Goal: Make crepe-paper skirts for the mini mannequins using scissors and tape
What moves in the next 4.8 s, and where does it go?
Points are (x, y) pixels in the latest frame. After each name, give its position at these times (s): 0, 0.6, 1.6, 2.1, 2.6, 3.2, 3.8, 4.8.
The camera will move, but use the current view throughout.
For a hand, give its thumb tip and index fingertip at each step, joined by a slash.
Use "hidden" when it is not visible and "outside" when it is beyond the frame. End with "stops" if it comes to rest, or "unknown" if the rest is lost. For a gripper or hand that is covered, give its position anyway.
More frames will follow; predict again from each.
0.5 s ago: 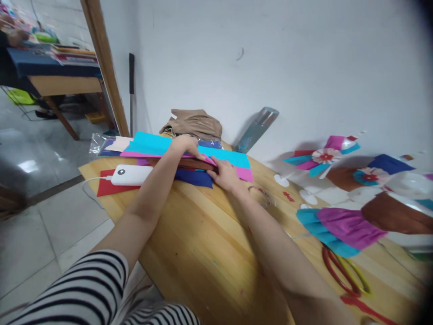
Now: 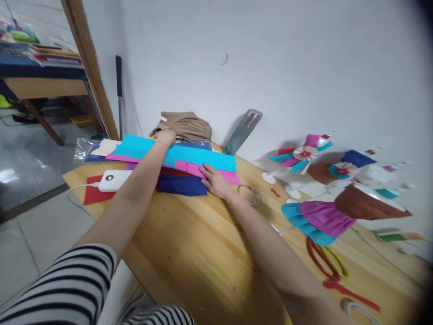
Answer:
pale pink crepe paper strip: (107, 147) (107, 147) (198, 132) (218, 206) (205, 216) (223, 242) (226, 244) (212, 233)
magenta crepe paper strip: (183, 167) (185, 168) (183, 169) (193, 173) stops
right hand: (202, 180)/(199, 168) (206, 170)/(201, 158) (206, 176)/(200, 163) unknown

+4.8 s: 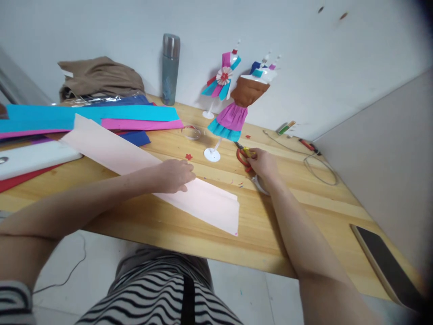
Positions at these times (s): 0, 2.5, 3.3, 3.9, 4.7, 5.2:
pale pink crepe paper strip: (152, 170) (148, 173) (162, 162) (162, 162) (161, 161) (151, 139)
red and yellow handled scissors: (245, 155) (205, 210) (215, 191) (202, 192) (191, 194) (194, 195)
left hand: (185, 186)/(187, 182) (140, 149)/(145, 156) (144, 144)/(136, 144) unknown
right hand: (249, 158)/(247, 150) (196, 215)/(197, 209) (202, 190)/(206, 185) (195, 197)/(197, 187) (180, 198)/(185, 190) (193, 182)/(189, 184)

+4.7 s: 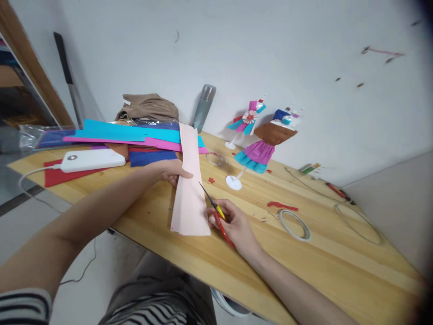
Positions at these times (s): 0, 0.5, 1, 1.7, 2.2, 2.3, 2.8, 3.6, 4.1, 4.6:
pale pink crepe paper strip: (191, 179) (185, 157) (189, 161) stops
red and yellow handled scissors: (218, 215) (223, 216) (222, 229) (225, 232) (224, 221) (224, 224) (225, 231) (220, 235) (217, 230) (219, 223)
left hand: (196, 177)/(193, 175) (193, 157)/(188, 157) (192, 166)/(190, 162) (199, 167)/(194, 164) (202, 172)/(200, 170) (201, 172)/(198, 169) (198, 166)/(196, 166) (188, 166)/(182, 165) (197, 171)/(199, 168) (197, 173)/(199, 169)
right hand: (207, 217)/(211, 210) (224, 203)/(215, 205) (224, 221)/(209, 220) (229, 216)/(206, 221) (227, 204)/(207, 214) (227, 207)/(207, 218) (241, 211)/(214, 227) (221, 211)/(202, 230) (216, 207)/(201, 223) (221, 203)/(205, 211)

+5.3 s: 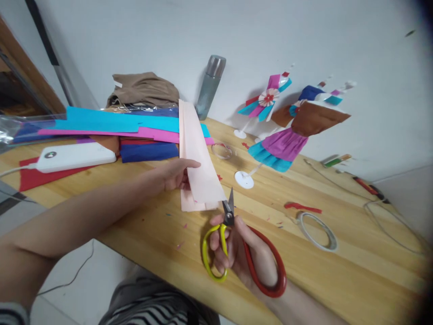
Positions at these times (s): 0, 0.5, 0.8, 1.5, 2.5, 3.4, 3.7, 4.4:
pale pink crepe paper strip: (196, 153) (196, 155) (196, 154) (196, 153) (197, 146) (197, 149) (199, 147) (200, 146)
left hand: (202, 167)/(204, 170) (208, 174)/(208, 169) unknown

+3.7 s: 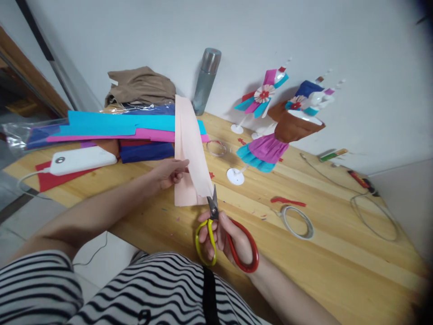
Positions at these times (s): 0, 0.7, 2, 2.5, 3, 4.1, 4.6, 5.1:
red and yellow handled scissors: (218, 227) (219, 229) (225, 222) (223, 222) (222, 222) (221, 217) stops
left hand: (192, 161)/(188, 166) (206, 182)/(206, 180) (206, 187)/(210, 179) (204, 183)/(208, 179) (204, 182)/(207, 178) (204, 186)/(211, 178) (204, 185)/(212, 178) (198, 178)/(201, 175)
right hand: (221, 210)/(202, 221) (220, 211)/(203, 223) (228, 203)/(208, 216) (225, 205)/(208, 218) (222, 204)/(206, 219) (222, 195)/(205, 214) stops

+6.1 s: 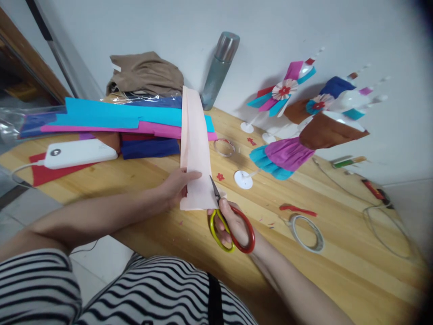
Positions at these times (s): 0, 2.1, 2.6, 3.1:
red and yellow handled scissors: (224, 214) hidden hidden (217, 187)
left hand: (206, 175)/(207, 176) (197, 169)/(200, 170) stops

